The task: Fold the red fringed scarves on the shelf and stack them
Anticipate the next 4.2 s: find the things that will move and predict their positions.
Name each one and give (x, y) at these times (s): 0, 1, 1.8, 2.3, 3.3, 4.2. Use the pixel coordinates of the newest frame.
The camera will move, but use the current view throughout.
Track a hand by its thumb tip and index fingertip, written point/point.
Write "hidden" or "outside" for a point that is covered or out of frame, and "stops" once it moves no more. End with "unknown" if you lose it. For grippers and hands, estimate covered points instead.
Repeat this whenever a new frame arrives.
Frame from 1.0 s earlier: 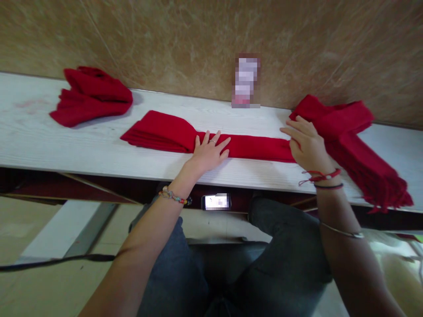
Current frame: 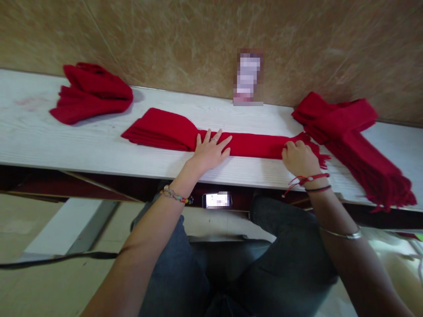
right hand: (287, 148)/(287, 148) (313, 148)/(314, 148) (311, 144)/(313, 142) (294, 149)/(297, 150) unknown

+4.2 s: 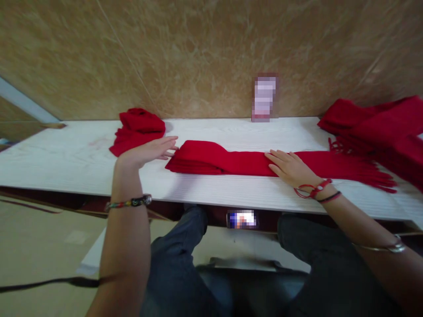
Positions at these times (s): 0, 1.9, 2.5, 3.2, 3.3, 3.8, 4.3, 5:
red fringed scarf: (256, 164) (240, 165) (212, 165) (211, 165) (211, 166) (197, 168) (187, 165) (189, 163)
right hand: (269, 165)/(263, 155) (272, 167)/(265, 157) (229, 180)/(220, 165) (230, 180)/(222, 166) (232, 179)/(223, 166) (237, 178)/(224, 167) (234, 167)/(212, 165) (239, 168)/(216, 168)

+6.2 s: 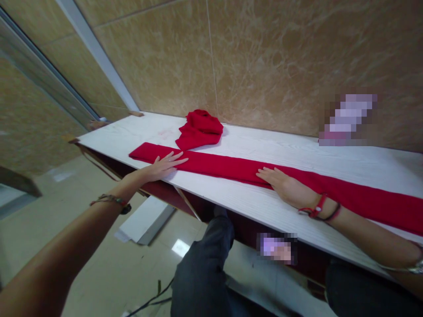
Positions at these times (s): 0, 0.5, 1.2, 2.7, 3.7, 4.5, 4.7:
red fringed scarf: (243, 171) (239, 169) (282, 179) (279, 178) (250, 173) (281, 179) (278, 180)
left hand: (175, 166)/(186, 160) (206, 163)/(211, 155) (265, 172)/(267, 160) (313, 191)/(296, 171) unknown
right hand: (271, 181)/(254, 175) (262, 188)/(251, 178) (330, 202)/(316, 185) (401, 194)/(383, 190) (226, 179)/(220, 167) (339, 190)/(332, 181) (364, 201)/(357, 192)

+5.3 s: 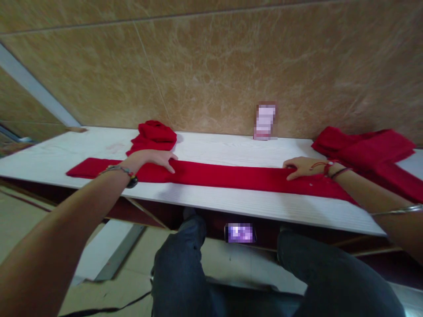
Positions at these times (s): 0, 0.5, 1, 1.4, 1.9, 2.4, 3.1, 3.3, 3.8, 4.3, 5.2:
red fringed scarf: (225, 176) (230, 160) (236, 170) (239, 157) (346, 107) (251, 175) (239, 176) (239, 177) (242, 165) (219, 174) (223, 171)
left hand: (174, 172)/(177, 165) (225, 143)/(226, 139) (248, 162)/(238, 154) (230, 129)/(236, 128) (245, 84)/(248, 83) (178, 151)/(178, 151) (200, 163)/(200, 157) (200, 163)/(200, 158) (199, 162)/(200, 158) (189, 161)/(191, 157) (217, 170)/(220, 162)
right hand: (284, 180)/(287, 176) (237, 151)/(233, 152) (253, 165)/(248, 157) (264, 162)/(263, 159) (359, 61)/(355, 49) (270, 177)/(263, 163) (309, 185)/(303, 182) (299, 184)/(299, 180) (310, 149)/(306, 136) (321, 195)/(316, 187) (281, 170)/(278, 162)

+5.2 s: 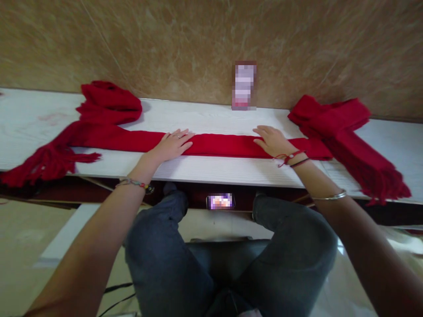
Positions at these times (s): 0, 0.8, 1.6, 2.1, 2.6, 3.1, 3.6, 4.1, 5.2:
red fringed scarf: (197, 144) (182, 143) (180, 144) (186, 148) (190, 150) (193, 143) (198, 139) (191, 136) (189, 138)
left hand: (191, 143)/(195, 135) (206, 151)/(206, 139) (210, 157)/(214, 148) (197, 149)/(198, 137) (190, 147)/(192, 139) (174, 146)/(187, 145) (204, 146)/(210, 137) (218, 146)/(221, 146) (211, 146)/(215, 148)
right hand: (256, 141)/(253, 133) (254, 147)/(248, 138) (246, 158)/(237, 152) (268, 150)/(268, 144) (285, 152)/(286, 146) (294, 148)/(286, 144) (299, 152)/(290, 146) (277, 152)/(270, 151) (292, 154)/(288, 155)

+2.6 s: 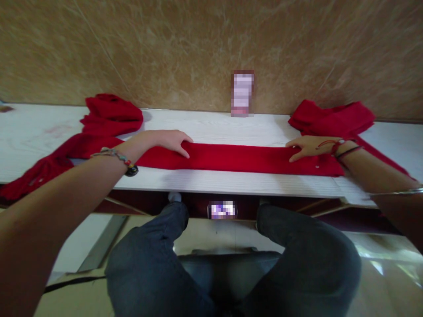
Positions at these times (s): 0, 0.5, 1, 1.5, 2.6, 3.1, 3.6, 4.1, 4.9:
red fringed scarf: (188, 158) (192, 152) (197, 148) (189, 145) (187, 147) (188, 147) (190, 148) (188, 148) (175, 149)
left hand: (189, 156)/(191, 147) (173, 155)/(186, 154) (203, 154)/(209, 145) (217, 154)/(220, 154) (209, 154)/(214, 156) (222, 158)/(224, 155) unknown
right hand: (286, 158)/(287, 152) (296, 154)/(288, 150) (301, 158)/(292, 151) (279, 159)/(271, 158) (294, 160)/(290, 161) (293, 158)/(290, 157) (309, 157)/(305, 147) (281, 161)/(277, 150) (214, 163)/(209, 152)

